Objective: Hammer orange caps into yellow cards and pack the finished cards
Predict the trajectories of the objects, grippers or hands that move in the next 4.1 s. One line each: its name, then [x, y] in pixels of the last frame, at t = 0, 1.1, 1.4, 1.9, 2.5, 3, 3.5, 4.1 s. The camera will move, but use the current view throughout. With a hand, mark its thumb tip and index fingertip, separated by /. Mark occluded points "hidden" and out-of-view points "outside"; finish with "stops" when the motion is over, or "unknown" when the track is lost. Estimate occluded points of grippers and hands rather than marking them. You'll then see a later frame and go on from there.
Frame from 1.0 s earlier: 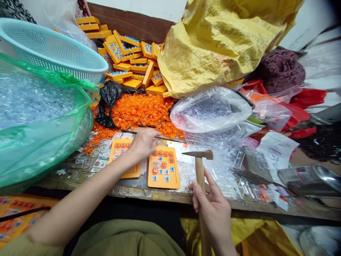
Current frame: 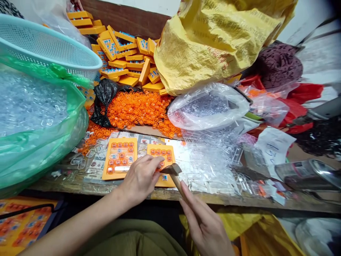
wooden-handled hammer: [181, 189] [198, 173] [199, 176] [188, 187] [198, 183] [197, 178] [183, 192] [170, 196]
left hand: [158, 170]/[164, 161] [160, 129]/[159, 124] [156, 137]/[156, 137] [163, 171]/[170, 164] [144, 135]/[145, 133] [148, 132]/[147, 132] [151, 181]/[156, 168] [148, 177]/[154, 165]
right hand: [185, 205]/[181, 183] [192, 179]/[201, 165] [193, 181]/[203, 167] [189, 202]/[187, 181] [191, 191]/[196, 174] [192, 181]/[198, 168] [184, 205]/[185, 185] [176, 210]/[172, 188]

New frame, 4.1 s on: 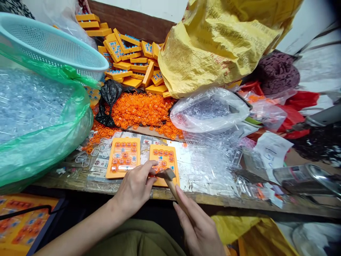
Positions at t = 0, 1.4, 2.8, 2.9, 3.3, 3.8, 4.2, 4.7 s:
yellow card with orange caps: [164, 165] [152, 183] [156, 184] [156, 183] [156, 185] [158, 186] [156, 180] [159, 174]
left hand: [152, 177]/[158, 165] [138, 169]/[140, 162] [150, 173]/[148, 158] [149, 172]/[147, 157] [152, 174]/[149, 161] [157, 178]/[152, 163] [148, 164]/[149, 160] [170, 207]/[156, 159]
right hand: [178, 209]/[175, 188] [183, 153]/[178, 148] [163, 181]/[159, 180] [163, 181]/[163, 174] [163, 174]/[168, 152] [159, 174]/[163, 161] [205, 191]/[203, 189] [178, 198]/[174, 199]

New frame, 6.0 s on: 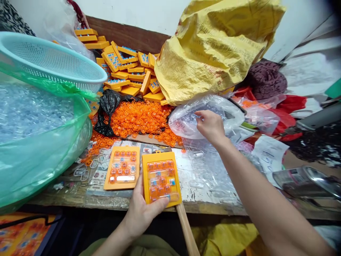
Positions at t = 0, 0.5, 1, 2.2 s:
yellow card with orange caps: [161, 180] [164, 182] [161, 180] [154, 194]
left hand: [170, 195]/[157, 173] [171, 198]/[160, 173] [168, 196]/[157, 173] [153, 210]/[139, 179]
right hand: [198, 119]/[194, 114] [175, 131]/[178, 127] [182, 154]/[176, 149] [159, 199]/[164, 172]

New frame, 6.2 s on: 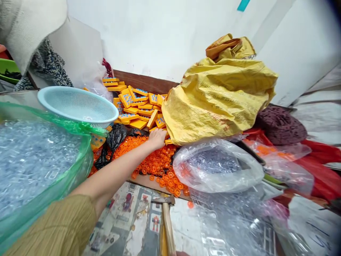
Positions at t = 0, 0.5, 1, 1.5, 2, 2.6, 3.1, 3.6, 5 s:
wooden-handled hammer: [168, 228] [168, 228] [179, 240] outside [191, 246] [190, 249] outside [171, 255] [175, 255]
yellow card with blue pictures: hidden hidden [142, 129] [148, 245] [155, 244] stops
left hand: [167, 139]/[168, 135] [162, 133]/[166, 129] [130, 124]/[130, 120] [143, 206]/[138, 199] [153, 181]/[156, 183] [150, 182]/[152, 185] [145, 213]/[149, 196] [144, 219]/[147, 196] [149, 219]/[153, 190]

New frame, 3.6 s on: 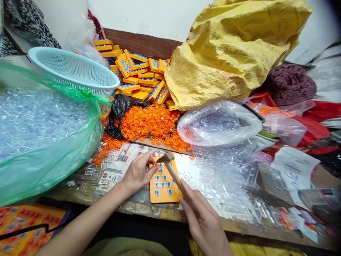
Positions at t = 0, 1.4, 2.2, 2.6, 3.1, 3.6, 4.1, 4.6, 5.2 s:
wooden-handled hammer: [178, 182] [181, 182] [196, 183] [199, 180] [198, 184] [198, 184] [192, 186] [205, 186] [202, 191]
left hand: [155, 166]/[156, 151] [159, 166]/[161, 147] [161, 150]/[166, 145] [166, 166]/[170, 149] [155, 141]/[158, 139] [157, 146]/[159, 147] [170, 167]/[174, 152] [162, 144]/[164, 145] [172, 173]/[178, 164]
right hand: [185, 201]/[180, 180] [189, 201]/[185, 181] [193, 193]/[197, 179] [200, 198]/[199, 179] [196, 196]/[200, 181] [197, 198]/[201, 182] [199, 205]/[195, 185] [202, 201]/[207, 185] [204, 210]/[204, 192]

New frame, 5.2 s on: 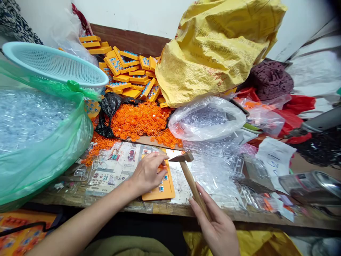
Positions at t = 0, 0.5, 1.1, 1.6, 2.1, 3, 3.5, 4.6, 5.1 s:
wooden-handled hammer: [192, 183] [195, 187] [185, 187] [189, 184] [193, 182] [190, 184] [189, 183] [173, 200] [190, 181]
left hand: [163, 169]/[169, 159] [164, 169]/[168, 154] [163, 170]/[166, 154] [154, 141]/[157, 143] [154, 149]/[158, 148] [141, 146]/[144, 143] [135, 158]/[137, 158] [150, 183]/[147, 162] [143, 139]/[146, 139]
right hand: [193, 201]/[194, 185] [196, 208]/[194, 189] [190, 206]/[187, 187] unknown

